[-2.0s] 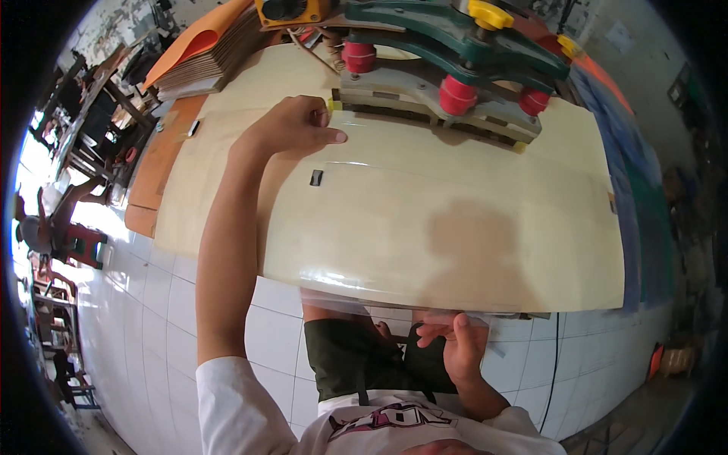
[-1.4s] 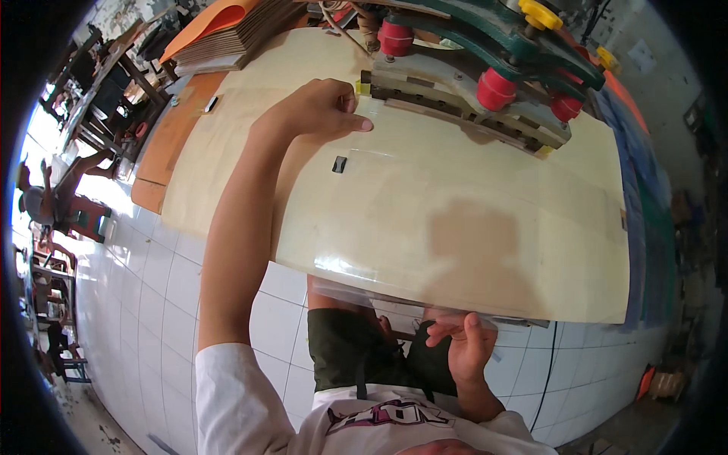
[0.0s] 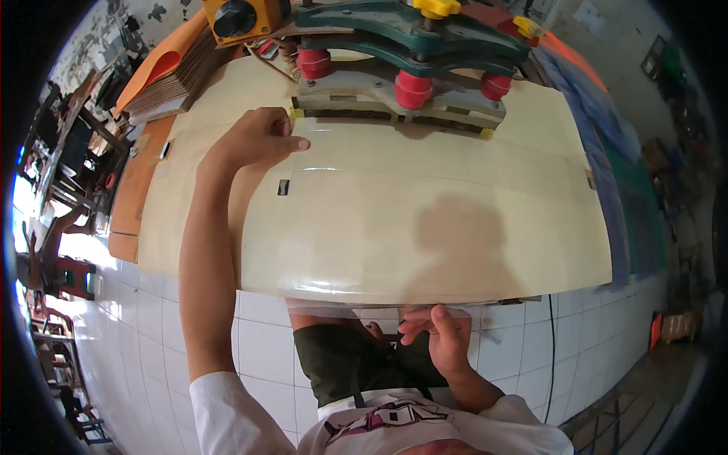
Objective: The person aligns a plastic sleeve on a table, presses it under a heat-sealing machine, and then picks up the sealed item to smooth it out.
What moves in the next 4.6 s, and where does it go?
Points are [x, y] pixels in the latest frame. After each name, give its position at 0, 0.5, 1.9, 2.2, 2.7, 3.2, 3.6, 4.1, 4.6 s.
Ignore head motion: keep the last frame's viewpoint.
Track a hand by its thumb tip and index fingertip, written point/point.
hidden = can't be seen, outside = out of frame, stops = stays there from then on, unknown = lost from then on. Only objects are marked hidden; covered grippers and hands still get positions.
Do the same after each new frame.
left hand: [303, 145]/[275, 140] [303, 145]/[276, 140] [164, 260]/[161, 262] [321, 326]/[315, 315] [364, 329]/[359, 321] [365, 318]/[356, 317] [358, 306]/[353, 294] [337, 312]/[334, 305] [203, 257]/[192, 222]
right hand: [439, 308]/[409, 318] [438, 310]/[407, 319] [644, 303]/[639, 296] [652, 268]/[649, 265] [631, 284]/[636, 289] [464, 352]/[464, 354] [431, 331]/[435, 328] [448, 315]/[449, 315] [551, 266]/[562, 247]

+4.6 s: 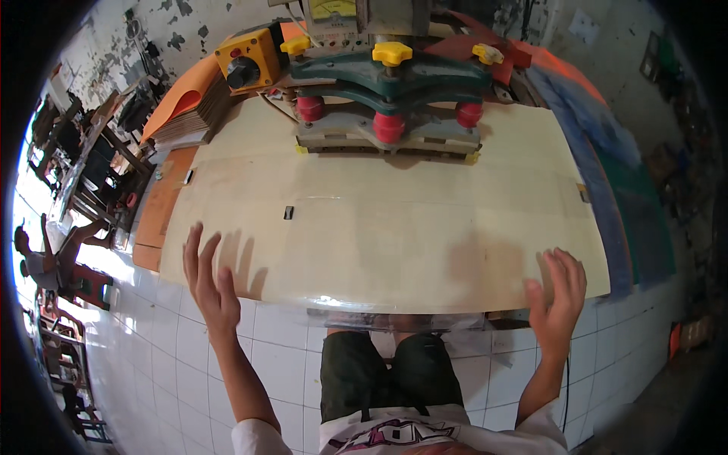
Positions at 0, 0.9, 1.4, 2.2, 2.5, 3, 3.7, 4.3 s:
clear plastic sleeve: [389, 239] [389, 239] [405, 238] [409, 234] [407, 237] [395, 242] [388, 238] [386, 246]
left hand: [225, 263]/[217, 235] [239, 228]/[230, 212] [244, 233]/[234, 216] [242, 233]/[232, 217] [243, 231]/[234, 214] [245, 230]/[235, 215] [264, 144]/[258, 162] [290, 166]/[288, 138]
right hand: [540, 279]/[551, 261] [554, 251]/[561, 238] [566, 201]/[585, 196] [577, 221]/[577, 215] [636, 304]/[638, 287] [596, 200]/[608, 179] [488, 208]/[498, 182] [509, 185]/[509, 179]

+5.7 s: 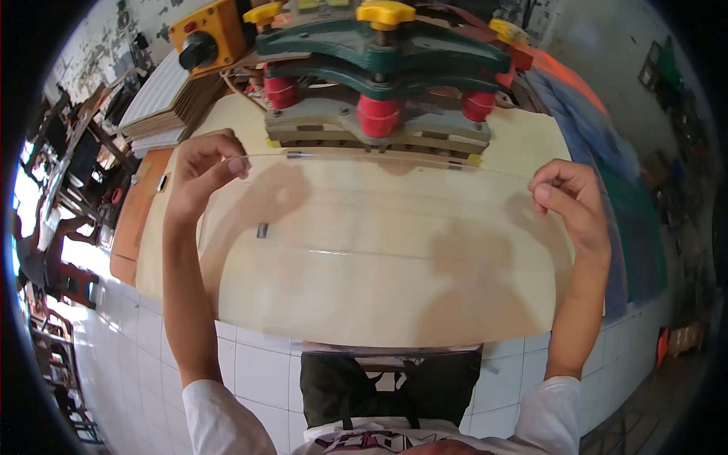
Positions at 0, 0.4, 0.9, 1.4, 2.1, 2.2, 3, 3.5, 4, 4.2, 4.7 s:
clear plastic sleeve: [381, 250] [393, 250] [392, 247] [377, 255] [371, 253] [373, 253] [376, 252] [377, 248] [376, 253] [378, 253] [369, 259]
left hand: [237, 168]/[239, 171] [237, 164]/[240, 167] [245, 162]/[248, 168] [276, 180]/[286, 182] [275, 179]/[287, 181] [275, 178]/[288, 180] [273, 171]/[280, 171] [269, 167]/[278, 171] [274, 178]/[278, 178] [281, 184]/[282, 185] [282, 199]/[278, 195]
right hand: [537, 190]/[533, 190] [522, 187]/[519, 189] [519, 185]/[519, 188] [530, 177]/[532, 183] [526, 179]/[527, 183] [527, 179]/[527, 183] [529, 177]/[528, 181] [524, 176]/[524, 181] [525, 178]/[527, 183] [526, 175]/[529, 182] [530, 175]/[534, 185]

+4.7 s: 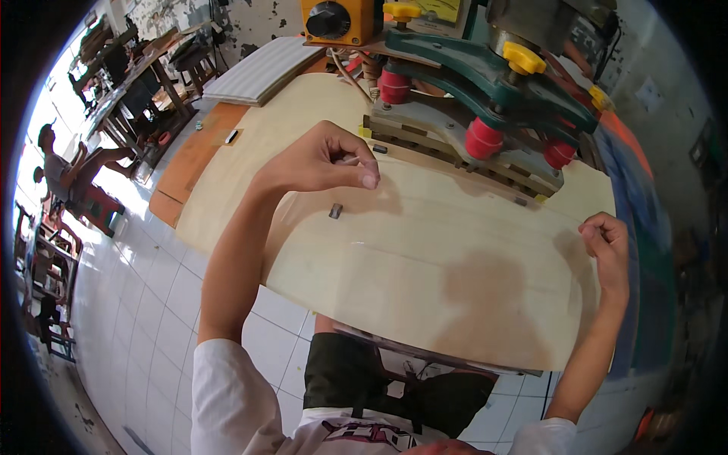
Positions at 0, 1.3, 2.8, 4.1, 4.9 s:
clear plastic sleeve: [432, 264] [429, 262] [472, 269] [464, 266] [450, 263]
left hand: [371, 186]/[364, 181] [365, 187]/[360, 179] [330, 154]/[332, 146] [355, 161]/[357, 156] [351, 172]/[364, 158]
right hand: [583, 226]/[583, 236] [612, 238]/[607, 248] [601, 246]/[590, 247] [584, 227]/[576, 229] [591, 240]/[583, 234]

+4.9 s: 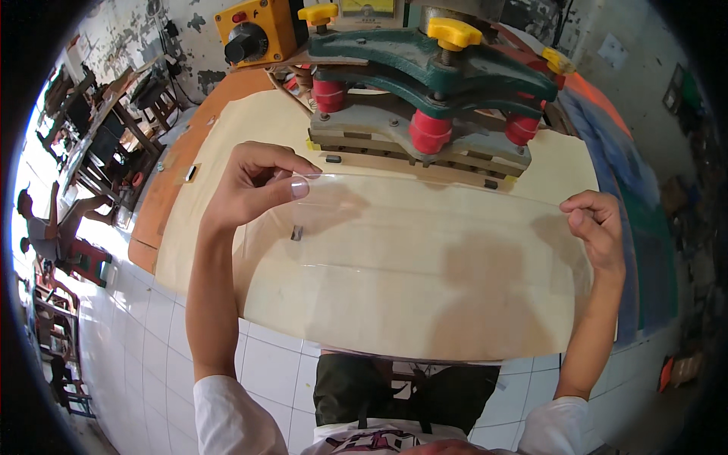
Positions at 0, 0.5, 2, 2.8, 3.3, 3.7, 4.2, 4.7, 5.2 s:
clear plastic sleeve: [419, 268] [420, 268] [436, 269] [423, 272] [413, 271] [412, 271] [414, 271] [419, 267] [430, 287]
left hand: [300, 192]/[311, 175] [297, 192]/[310, 174] [302, 183]/[306, 175] [316, 182]/[317, 182] [317, 180]/[318, 178] [319, 179]/[321, 177] [300, 146]/[299, 152] [410, 311]/[409, 295] [529, 336]/[523, 292]
right hand: [573, 214]/[563, 209] [573, 219]/[562, 205] [564, 211]/[558, 214] [543, 205]/[541, 210] [542, 203]/[539, 208] [540, 205]/[539, 209] [523, 211]/[521, 216] [520, 227]/[521, 234] [529, 240]/[529, 245]

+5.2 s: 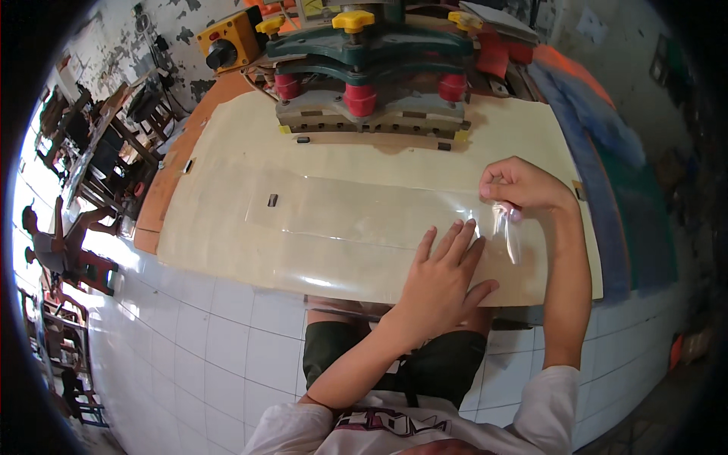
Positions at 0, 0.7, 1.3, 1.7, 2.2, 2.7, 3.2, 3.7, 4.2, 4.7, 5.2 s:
clear plastic sleeve: [389, 241] [386, 236] [385, 238] [382, 238] [375, 242] [367, 245] [370, 242] [361, 244] [368, 243] stops
left hand: [491, 284]/[480, 241] [495, 281]/[482, 238] [490, 290]/[479, 254] [486, 283]/[479, 259] [459, 323]/[455, 311] [404, 299]/[381, 253] [397, 288]/[372, 241] [211, 260]/[228, 235] [197, 193]/[199, 177] [368, 312]/[392, 294] [324, 286]/[321, 244]
right hand: [483, 193]/[486, 199] [575, 241]/[563, 214] [479, 152]/[467, 89] [500, 259]/[499, 229] [461, 258]/[464, 237] [458, 263]/[460, 239] [451, 263]/[454, 235] [447, 266]/[454, 235] [450, 265]/[458, 235] stops

